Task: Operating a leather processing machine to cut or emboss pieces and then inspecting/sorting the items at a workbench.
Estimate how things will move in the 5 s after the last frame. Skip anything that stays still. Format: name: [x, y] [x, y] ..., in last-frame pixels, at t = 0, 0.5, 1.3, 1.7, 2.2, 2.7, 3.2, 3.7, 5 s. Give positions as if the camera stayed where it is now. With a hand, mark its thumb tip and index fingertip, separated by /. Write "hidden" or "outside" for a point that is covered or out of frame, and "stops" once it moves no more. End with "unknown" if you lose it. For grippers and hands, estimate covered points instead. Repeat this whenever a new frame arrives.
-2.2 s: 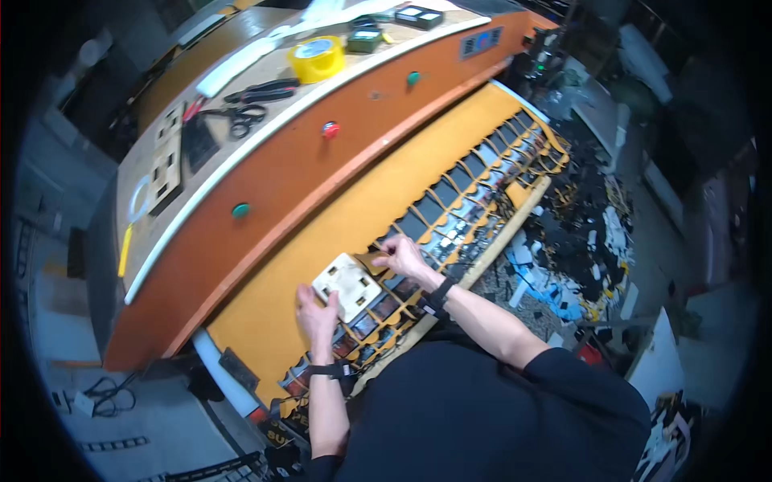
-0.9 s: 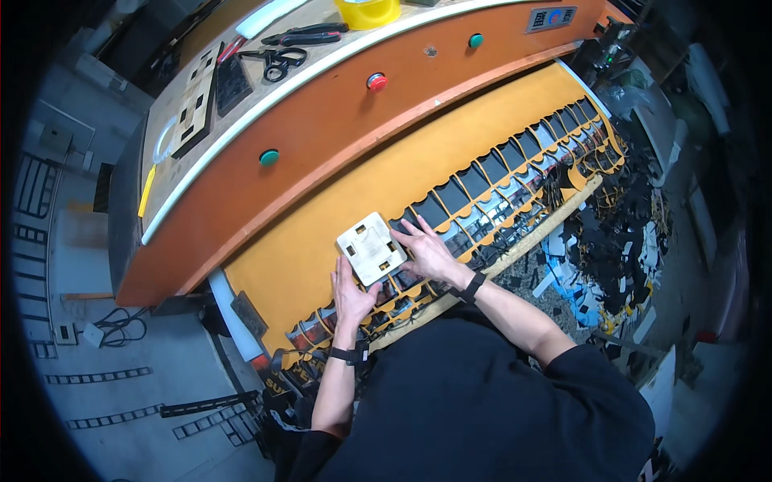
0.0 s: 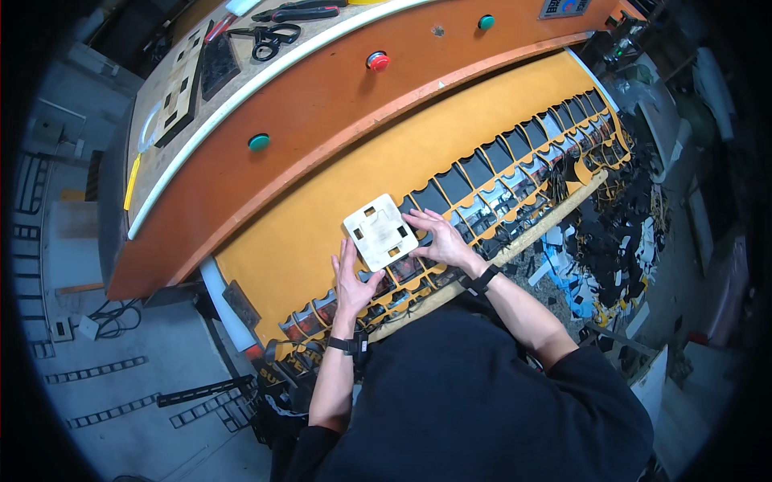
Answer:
sliding press table with yellow leather sheet: [428, 205] [428, 205] [428, 205] [428, 205] [428, 205] [430, 203] [433, 205] [472, 223] [416, 287]
left hand: [382, 274]/[351, 238] [385, 276]/[353, 239] [391, 274]/[356, 236] [390, 275]/[355, 238] [379, 282]/[339, 237] [369, 279]/[361, 267] [396, 313]/[395, 313] [325, 303]/[326, 303] [381, 329]/[362, 323]
right hand: [412, 257]/[403, 216] [416, 257]/[406, 216] [423, 253]/[411, 213] [420, 254]/[409, 214] [440, 252]/[442, 222] [450, 295]/[453, 284] [469, 282]/[472, 260] [554, 178]/[546, 185] [423, 303]/[447, 268]

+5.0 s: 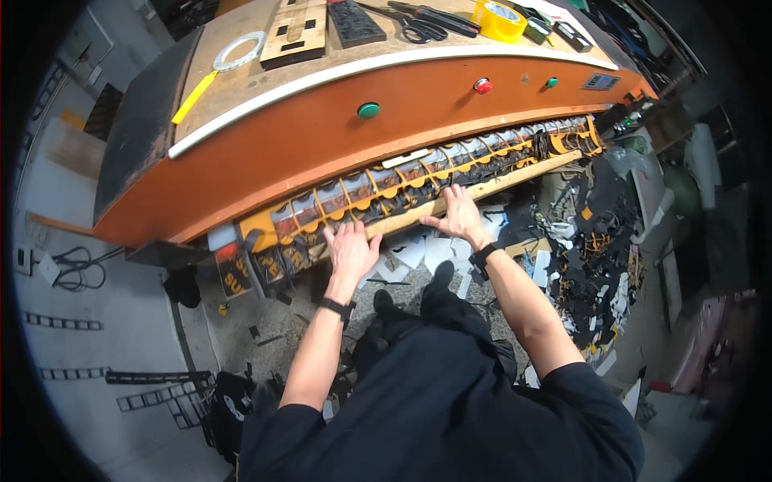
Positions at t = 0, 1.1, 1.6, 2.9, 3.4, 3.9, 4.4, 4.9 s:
square wooden cutting die: [405, 157] [422, 167] [353, 203] [350, 206] [345, 208] [355, 202] [373, 196] [378, 201]
small cut yellow leather piece: hidden hidden [400, 183] [526, 154] [566, 163] stops
left hand: [376, 236]/[358, 229] [362, 203]/[356, 185] [347, 208]/[320, 182] [343, 205]/[322, 180] [342, 205]/[317, 180] [361, 226]/[330, 185] [378, 220]/[345, 182] [380, 225]/[347, 184]
right hand: [419, 220]/[443, 195] [433, 173]/[436, 174] [378, 199]/[391, 201] [529, 152]/[531, 148] [527, 141]/[531, 132] [385, 219]/[380, 183] [403, 211]/[397, 177] [407, 215]/[400, 182]

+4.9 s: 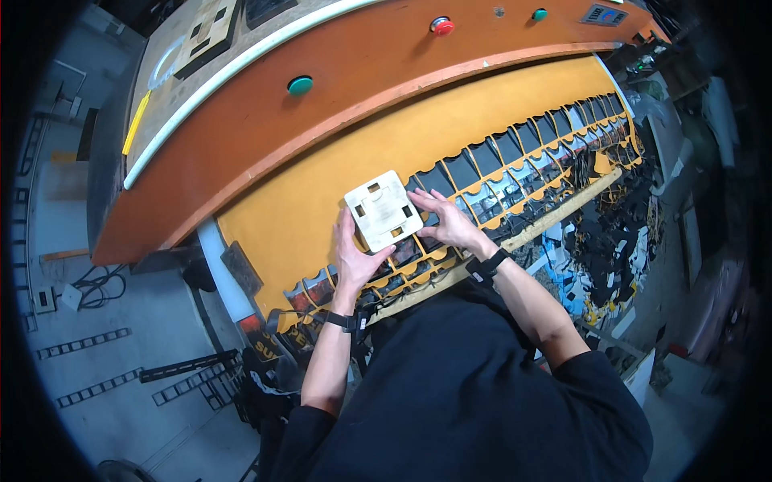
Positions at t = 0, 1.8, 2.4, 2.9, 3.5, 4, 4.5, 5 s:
sliding press table with yellow leather sheet: [449, 178] [449, 178] [449, 178] [450, 179] [471, 194] [471, 194] [458, 201] [441, 203]
left hand: [389, 248]/[345, 207] [384, 252]/[344, 209] [374, 254]/[333, 223] [421, 298]/[412, 284] [408, 279]/[364, 266] [410, 288]/[384, 268] [386, 291]/[366, 263] [389, 303]/[377, 283]
right hand: [419, 235]/[408, 194] [420, 237]/[409, 196] [446, 231]/[449, 205] [444, 267]/[455, 246] [523, 221]/[537, 176] [479, 239]/[479, 219] [432, 265]/[436, 222] [434, 262]/[443, 242]

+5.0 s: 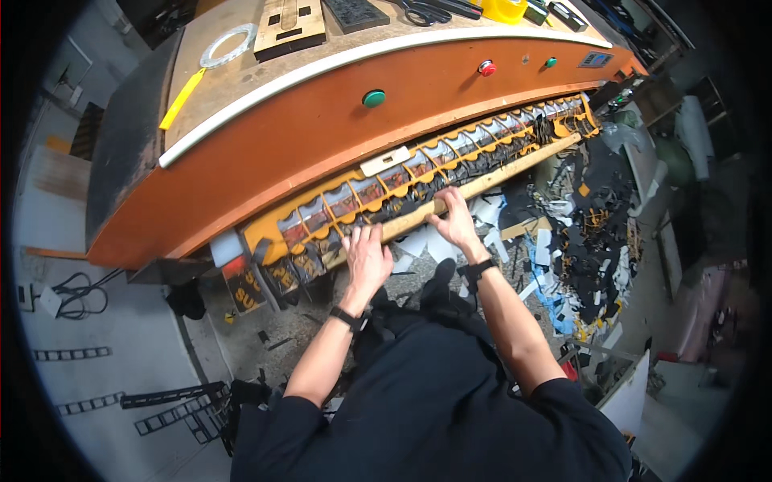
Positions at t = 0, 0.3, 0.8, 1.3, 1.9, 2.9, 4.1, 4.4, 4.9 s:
square wooden cutting die: [385, 160] [385, 160] [389, 179] [342, 194] [342, 203] [341, 203] [359, 190] stops
small cut yellow leather piece: hidden hidden hidden [386, 176] [386, 183] [472, 162] [482, 154] stops
left hand: [387, 249]/[378, 225] [351, 198]/[349, 193] [336, 213]/[325, 193] [302, 212]/[301, 189] [310, 195]/[303, 191] [312, 197]/[300, 193] [357, 231]/[328, 193] [355, 231]/[327, 193] [362, 232]/[330, 194]
right hand: [429, 215]/[437, 197] [443, 176]/[448, 176] [414, 179]/[420, 178] [365, 197]/[376, 197] [384, 193]/[405, 177] [477, 164]/[498, 155] [383, 217]/[383, 173] [383, 221]/[380, 177] [391, 222]/[384, 178]

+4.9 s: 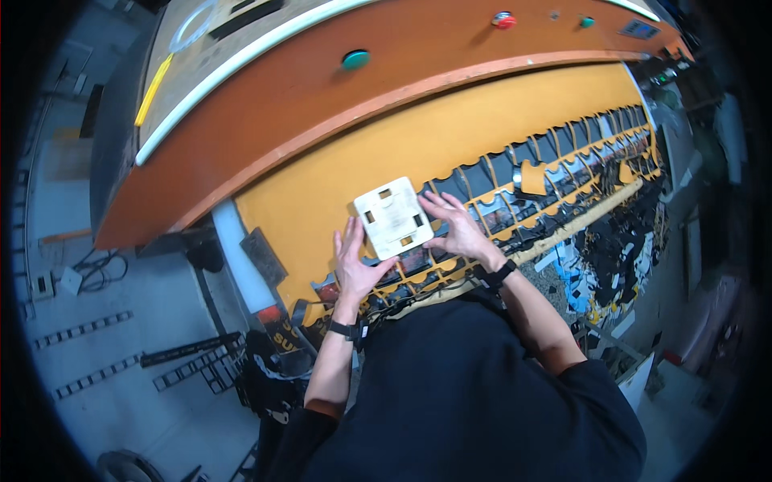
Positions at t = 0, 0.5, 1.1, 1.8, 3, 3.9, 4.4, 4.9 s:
square wooden cutting die: [393, 218] [397, 214] [395, 211] [393, 226] [393, 226] [393, 226] [393, 226] [411, 256]
sliding press table with yellow leather sheet: [473, 178] [473, 178] [473, 178] [481, 183] [527, 211] [478, 298] [458, 380] [458, 380]
left hand: [395, 259]/[358, 218] [396, 255]/[358, 215] [397, 255]/[357, 215] [372, 269]/[365, 258] [451, 212]/[409, 237] [440, 270]/[462, 267] [361, 272]/[354, 266] [363, 291]/[353, 284]
right hand: [426, 248]/[419, 198] [430, 246]/[419, 195] [428, 244]/[419, 195] [489, 252]/[496, 245] [564, 165]/[551, 177] [394, 281]/[418, 246] [444, 261]/[449, 255] [434, 266]/[440, 258]

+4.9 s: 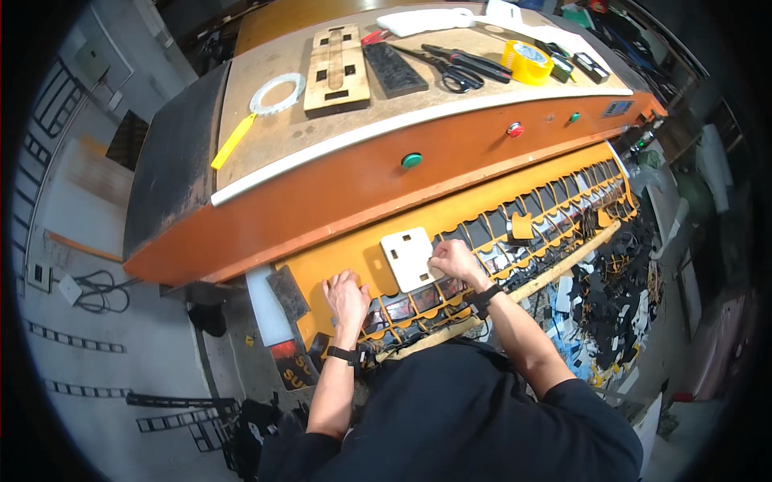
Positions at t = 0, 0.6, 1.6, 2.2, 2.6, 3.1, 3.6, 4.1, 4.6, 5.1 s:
square wooden cutting die: [411, 259] [362, 288] [358, 285] [358, 282] [356, 284] [372, 277] [375, 279] [377, 280] [382, 280] [384, 278]
small cut yellow leather piece: hidden [408, 265] [401, 267] [512, 222] stops
left hand: [363, 287]/[355, 278] [337, 287]/[327, 277] [348, 286]/[329, 273] [348, 291]/[322, 274] [363, 311]/[328, 278] [377, 307]/[343, 273] [378, 308]/[345, 273] [380, 309]/[348, 277] [385, 310]/[351, 274] [386, 308]/[352, 271]
right hand: [432, 259]/[438, 256] [379, 289]/[391, 285] [404, 273]/[411, 261] [511, 223]/[527, 215] [391, 298]/[387, 261] [400, 299]/[397, 263] [402, 302]/[401, 265] [405, 304]/[401, 266] [412, 301]/[406, 265] [415, 300]/[407, 263]

